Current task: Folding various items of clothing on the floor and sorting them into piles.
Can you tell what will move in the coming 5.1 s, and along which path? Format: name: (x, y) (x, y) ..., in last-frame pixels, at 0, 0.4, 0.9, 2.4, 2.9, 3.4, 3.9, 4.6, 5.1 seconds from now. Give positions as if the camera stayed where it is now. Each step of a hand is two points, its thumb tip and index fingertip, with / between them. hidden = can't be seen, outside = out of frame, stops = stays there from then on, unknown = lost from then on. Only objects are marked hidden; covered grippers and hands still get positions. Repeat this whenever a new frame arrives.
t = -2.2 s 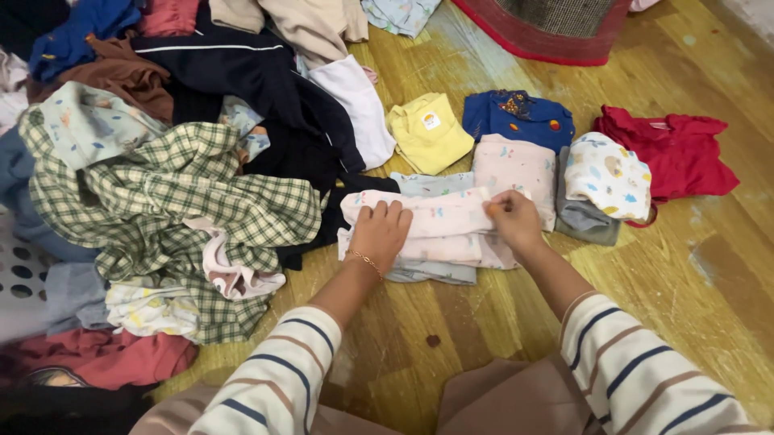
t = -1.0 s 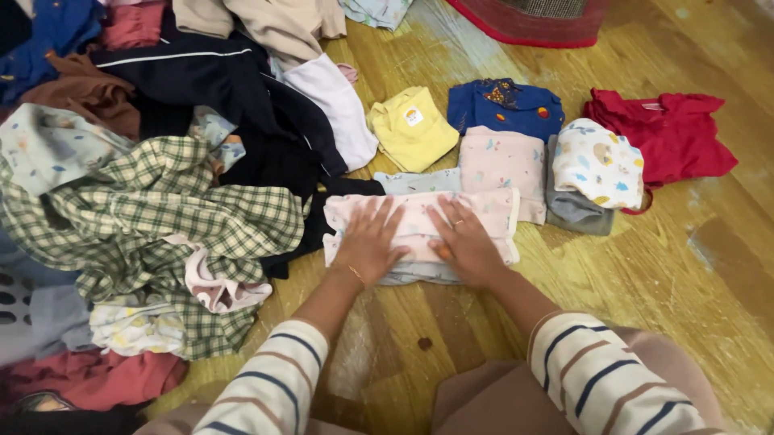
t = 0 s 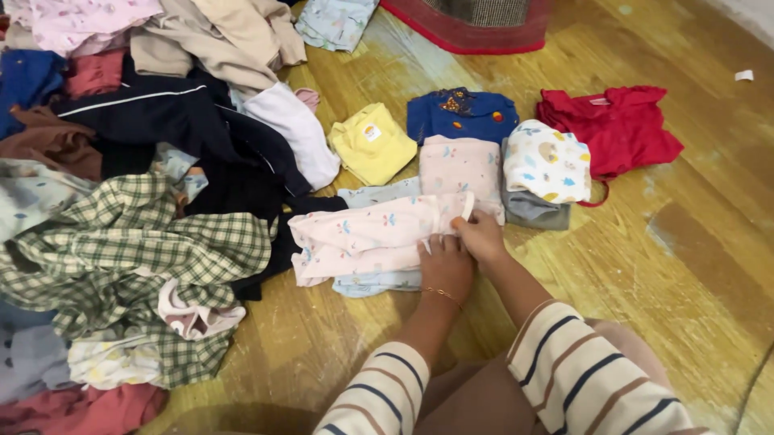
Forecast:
pale pink printed baby top: (381, 238) (361, 239) (362, 239) (299, 247) (292, 223) (372, 226) (383, 224) (378, 224) (376, 219)
left hand: (464, 257)/(458, 238) (405, 257)/(402, 265) (438, 265)/(430, 245) (277, 274)/(268, 266) (276, 226)/(296, 213) (346, 235)/(333, 236) (364, 226)/(361, 230) (362, 217)/(366, 209) (350, 193)/(336, 201)
right hand: (454, 220)/(454, 223) (426, 209)/(433, 178) (445, 217)/(430, 203) (303, 253)/(337, 221) (306, 274)/(288, 237) (393, 251)/(383, 228) (408, 214)/(414, 213) (407, 204)/(410, 204) (406, 200)/(415, 196)

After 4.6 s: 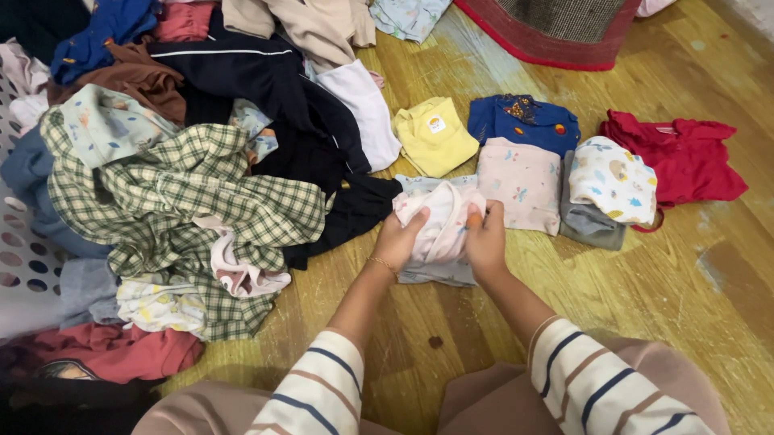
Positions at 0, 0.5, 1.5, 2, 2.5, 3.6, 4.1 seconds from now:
pale pink printed baby top: (439, 221) (438, 215) (430, 220) (432, 218) (432, 215) (433, 223) (490, 180)
left hand: (427, 211)/(428, 204) (418, 186)/(400, 191) (388, 215)/(383, 216) (397, 206)/(392, 210) (392, 215)/(386, 219) (413, 238)/(399, 243) (465, 197)/(459, 185)
right hand: (472, 205)/(473, 206) (472, 201)/(481, 199) (467, 208)/(479, 202) (467, 205)/(479, 202) (465, 198)/(476, 191) (457, 242)/(462, 248) (518, 198)/(520, 194)

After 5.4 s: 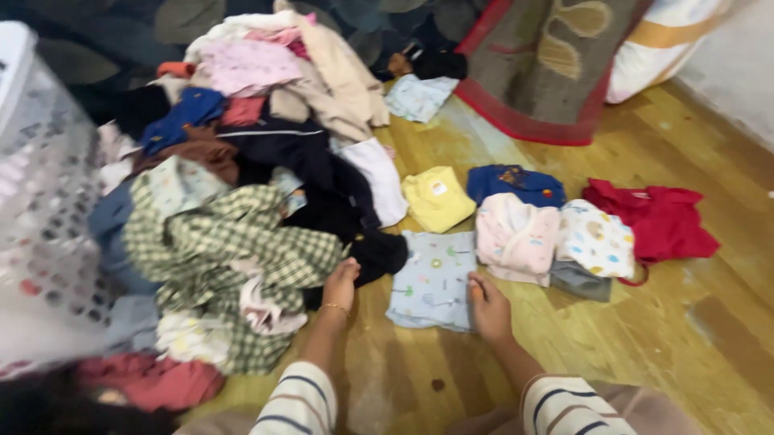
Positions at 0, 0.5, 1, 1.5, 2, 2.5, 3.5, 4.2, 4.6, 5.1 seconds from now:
coral red shorts: (243, 111) (243, 111) (243, 111) (243, 111) (243, 111) (243, 111) (228, 102) (231, 118) (312, 167) (393, 273)
left hand: (352, 261)/(358, 260) (335, 286)/(345, 279) (333, 285)/(344, 278) (340, 279)/(348, 275) (305, 219)/(317, 220) (216, 125)/(215, 138) (234, 127)/(224, 119) (278, 144)/(264, 138) (275, 151)/(259, 140) (379, 250)/(380, 229)
right hand: (475, 284)/(474, 275) (458, 300)/(462, 273) (460, 298)/(464, 272) (458, 290)/(467, 266) (430, 203)/(428, 200) (362, 110)/(359, 124) (253, 118)/(253, 123) (290, 120)/(287, 120) (340, 142)/(328, 139) (419, 234)/(405, 236)

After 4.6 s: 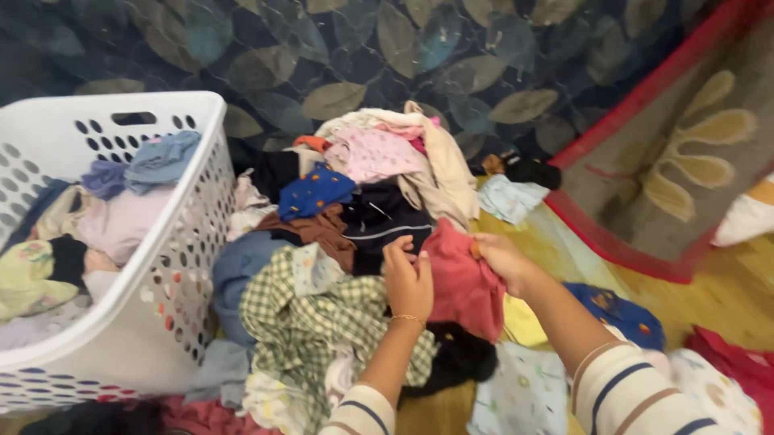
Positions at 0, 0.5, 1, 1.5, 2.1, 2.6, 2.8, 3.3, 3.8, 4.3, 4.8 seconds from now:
coral red shorts: (463, 280) (535, 420) (579, 379) (585, 379) outside (536, 402) (528, 386) (522, 373) (527, 366) (584, 359) (720, 399)
left hand: (423, 253)/(410, 239) (508, 379)/(509, 355) (521, 310)/(515, 294) (527, 273)/(509, 259) outside/(486, 418) (482, 375)/(473, 370) (476, 343)/(468, 339) (481, 338)/(464, 340) (500, 324)/(496, 320) (564, 314)/(570, 309) (647, 344)/(637, 335)
right hand: (473, 251)/(461, 245) (547, 369)/(528, 365) (613, 327)/(601, 319) (651, 304)/(638, 296) outside (594, 408)/(590, 406) (574, 368)/(580, 369) (555, 353)/(566, 347) (542, 362)/(558, 350) (585, 361)/(553, 355) (773, 384)/(745, 372)

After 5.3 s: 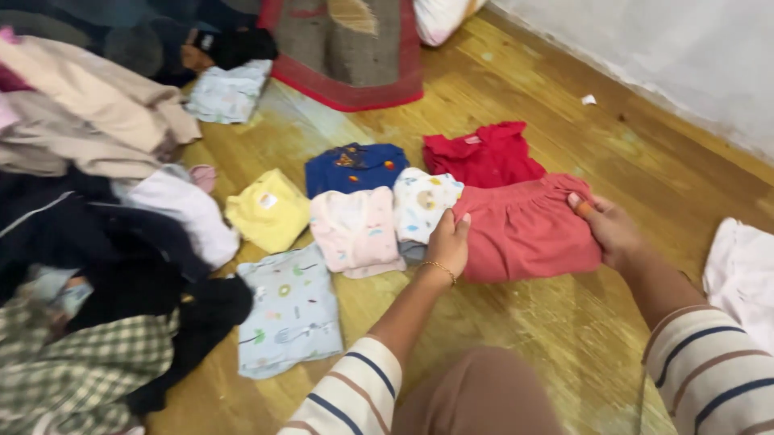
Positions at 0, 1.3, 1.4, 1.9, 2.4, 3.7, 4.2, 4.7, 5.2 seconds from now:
coral red shorts: (526, 228) (549, 232) (549, 234) (540, 233) (498, 260) (498, 260) hidden hidden hidden
left hand: (467, 214)/(458, 215) (533, 239)/(525, 211) (535, 247)/(523, 214) (545, 234)/(532, 201) (435, 183)/(416, 152) outside outside outside outside
right hand: (573, 197)/(561, 196) (579, 217)/(596, 201) (556, 225)/(569, 201) (559, 217)/(570, 194) (511, 180)/(517, 159) (86, 237)/(99, 224) (39, 249)/(61, 238) outside/(1, 211) outside

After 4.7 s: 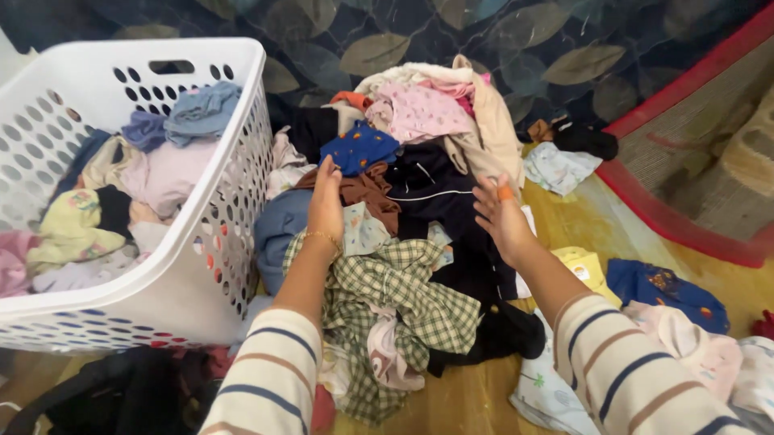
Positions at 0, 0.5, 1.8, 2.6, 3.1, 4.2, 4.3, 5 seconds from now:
coral red top: hidden hidden (444, 197) (444, 197) (443, 190) (453, 163) (472, 163) (571, 301)
blue garment with orange print: (360, 147) (360, 147) (348, 212) (332, 209) (345, 206) stops
navy garment with white piping: (435, 193) (435, 193) (446, 252) (449, 264) (449, 262) (469, 277) stops
brown garment: (366, 193) (366, 193) (333, 249) (346, 258) stops
left hand: (335, 175)/(329, 158) (383, 184)/(367, 142) (368, 251)/(354, 245) (387, 190)/(375, 191) (438, 206)/(430, 182) (447, 189)/(424, 173) (451, 187)/(442, 178) (539, 240)/(558, 247)
right hand: (507, 177)/(482, 178) (409, 194)/(415, 156) (437, 288)/(440, 263) (475, 192)/(468, 223) (462, 175)/(451, 189) (477, 130)/(470, 134) (507, 126)/(497, 131) (630, 298)/(621, 273)

